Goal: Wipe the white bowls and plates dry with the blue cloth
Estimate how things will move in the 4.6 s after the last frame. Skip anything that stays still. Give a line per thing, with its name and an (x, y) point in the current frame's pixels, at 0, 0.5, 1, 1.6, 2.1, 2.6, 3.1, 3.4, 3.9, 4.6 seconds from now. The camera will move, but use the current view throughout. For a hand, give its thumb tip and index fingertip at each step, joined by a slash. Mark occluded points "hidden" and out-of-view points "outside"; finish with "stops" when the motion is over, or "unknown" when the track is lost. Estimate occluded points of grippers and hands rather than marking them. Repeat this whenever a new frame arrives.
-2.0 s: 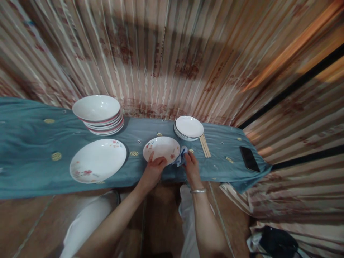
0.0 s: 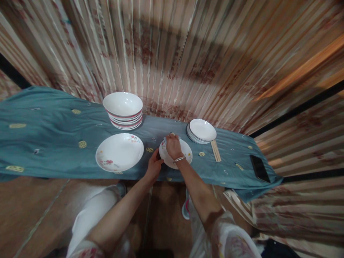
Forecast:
white floral plate: (176, 153) (175, 154) (176, 153) (178, 153) (178, 152) (186, 142) (208, 130) (206, 128) stops
blue cloth: (170, 136) (159, 150) (171, 159) (191, 154) (194, 166) (194, 166) (211, 153) (209, 151) (203, 151) (182, 161)
right hand: (168, 140)/(165, 140) (160, 153)/(156, 153) (169, 171)/(162, 164) (197, 164)/(191, 158) (197, 158)/(196, 166) (201, 154)/(196, 155) (217, 143)/(212, 140) (217, 141)/(210, 139) (213, 141)/(208, 138) (186, 147)/(182, 144)

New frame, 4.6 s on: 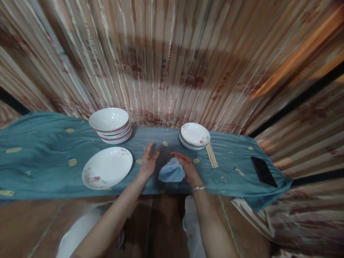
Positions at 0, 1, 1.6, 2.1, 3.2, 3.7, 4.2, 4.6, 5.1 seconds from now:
white floral plate: (107, 168) (107, 169) (126, 165) (167, 161) stops
blue cloth: (172, 171) (129, 194) (146, 191) (183, 181) (181, 154) (169, 147) (156, 154) (157, 166) (172, 168)
right hand: (175, 156)/(171, 154) (124, 178)/(126, 162) (146, 172)/(146, 159) (185, 164)/(184, 156) (180, 159)/(176, 156) (169, 154)/(166, 146) (157, 162)/(153, 154) (160, 171)/(156, 171) (176, 173)/(174, 174)

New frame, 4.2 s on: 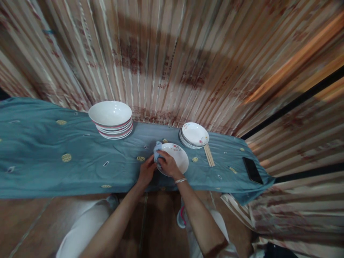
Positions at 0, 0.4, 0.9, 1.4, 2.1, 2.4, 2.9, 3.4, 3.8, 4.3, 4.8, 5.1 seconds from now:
blue cloth: (157, 151) (159, 163) (172, 166) (176, 159) (174, 152) (169, 149) (162, 156) (163, 165) (168, 171) (175, 169) (178, 157) (177, 152)
right hand: (159, 159)/(154, 152) (162, 169)/(157, 168) (177, 171)/(174, 171) (181, 164)/(177, 163) (175, 158)/(171, 152) (172, 157)/(168, 151) (162, 164)/(159, 156) (168, 168)/(159, 167) (175, 173)/(165, 173) (182, 169)/(176, 169) (182, 160)/(180, 160) (181, 156)/(179, 151)

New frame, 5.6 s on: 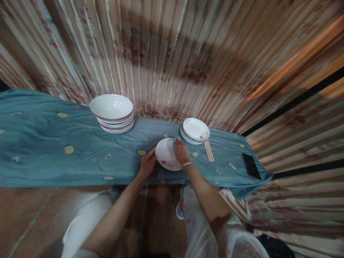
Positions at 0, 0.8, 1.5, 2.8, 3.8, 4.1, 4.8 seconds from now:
blue cloth: (175, 143) (163, 143) (158, 151) (172, 167) (185, 152) (183, 146) (172, 142)
left hand: (161, 156)/(160, 147) (160, 156)/(160, 147) (154, 151)/(157, 148) (161, 155)/(159, 148) stops
right hand: (178, 144)/(176, 140) (166, 145)/(163, 139) (162, 153)/(155, 148) (178, 173)/(170, 174) (190, 156)/(184, 154) (187, 150)/(181, 149) unknown

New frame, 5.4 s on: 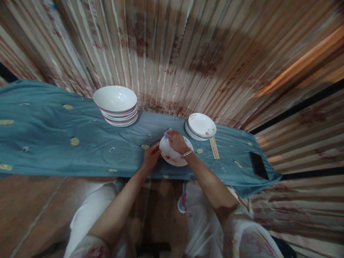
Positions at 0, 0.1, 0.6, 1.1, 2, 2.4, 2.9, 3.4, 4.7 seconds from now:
blue cloth: (167, 134) (166, 135) (161, 142) (166, 155) (180, 151) (176, 144) (168, 150) hidden (196, 154)
left hand: (165, 151)/(164, 142) (165, 151)/(163, 142) (160, 148)/(161, 144) (158, 146)/(159, 144) (166, 149)/(162, 143) stops
right hand: (170, 138)/(164, 139) (169, 139)/(163, 140) (164, 147)/(159, 149) (168, 159)/(164, 161) (183, 151)/(180, 150) (176, 149)/(173, 144) (171, 155)/(166, 152) (175, 159)/(168, 162) (201, 151)/(193, 151)

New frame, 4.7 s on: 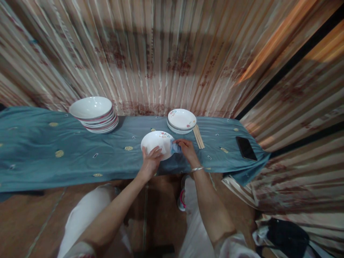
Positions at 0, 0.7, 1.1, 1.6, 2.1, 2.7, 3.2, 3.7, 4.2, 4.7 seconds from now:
blue cloth: (175, 147) (182, 138) (177, 136) (145, 133) (138, 136) (146, 132) (153, 131) (159, 132) (165, 139) (165, 145)
left hand: (158, 160)/(165, 158) (157, 150)/(158, 149) (149, 145)/(148, 144) (143, 143)/(145, 141) (136, 144)/(142, 140) (139, 145)/(143, 140) (140, 144)/(143, 139) (140, 146)/(143, 142) (139, 146)/(141, 144) (140, 147)/(144, 142)
right hand: (179, 143)/(173, 145) (187, 135)/(185, 132) (181, 131)/(180, 130) (145, 141)/(144, 133) (134, 140)/(134, 136) (145, 132)/(145, 131) (153, 132)/(153, 129) (159, 134)/(158, 132) (165, 143)/(165, 137) (160, 156)/(165, 145)

